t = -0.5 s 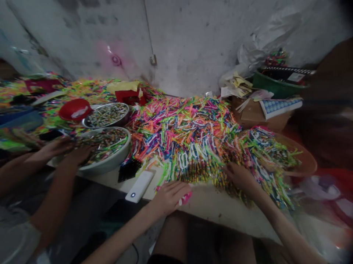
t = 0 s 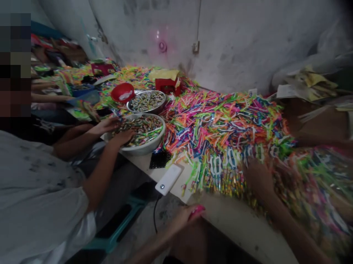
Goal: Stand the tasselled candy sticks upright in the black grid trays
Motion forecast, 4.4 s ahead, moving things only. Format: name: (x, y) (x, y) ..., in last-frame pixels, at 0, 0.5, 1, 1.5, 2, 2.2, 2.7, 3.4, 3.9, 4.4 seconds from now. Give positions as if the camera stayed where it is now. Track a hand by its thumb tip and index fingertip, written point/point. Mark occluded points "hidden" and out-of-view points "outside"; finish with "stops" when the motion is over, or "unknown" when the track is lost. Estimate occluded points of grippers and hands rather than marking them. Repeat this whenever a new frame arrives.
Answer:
bunch of pink tassels: (196, 213) (201, 207) (204, 209) (204, 210) (203, 208) (202, 207) (211, 198) outside (293, 263) (262, 240)
candy stick with pink tassel: hidden hidden hidden hidden hidden hidden hidden outside outside (287, 191)
left hand: (204, 212)/(206, 212) (204, 202)/(205, 195) (211, 206)/(213, 208) (210, 208)/(218, 211) unknown
right hand: (240, 163)/(244, 161) (184, 164)/(179, 159) (206, 155)/(207, 157) (204, 154)/(200, 157) (201, 156)/(199, 158) (200, 153)/(198, 155) (236, 176)/(229, 172) outside outside (297, 205)/(296, 210)

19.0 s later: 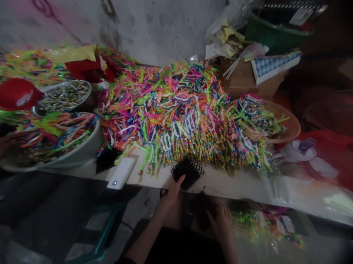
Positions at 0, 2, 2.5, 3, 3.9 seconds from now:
stack of black grid trays: (188, 172) (184, 175) (195, 178) (193, 174) (194, 174)
right hand: (207, 210)/(212, 203) (201, 217)/(202, 203) (205, 177)/(205, 167) (201, 180)/(202, 169) (209, 173)/(200, 166)

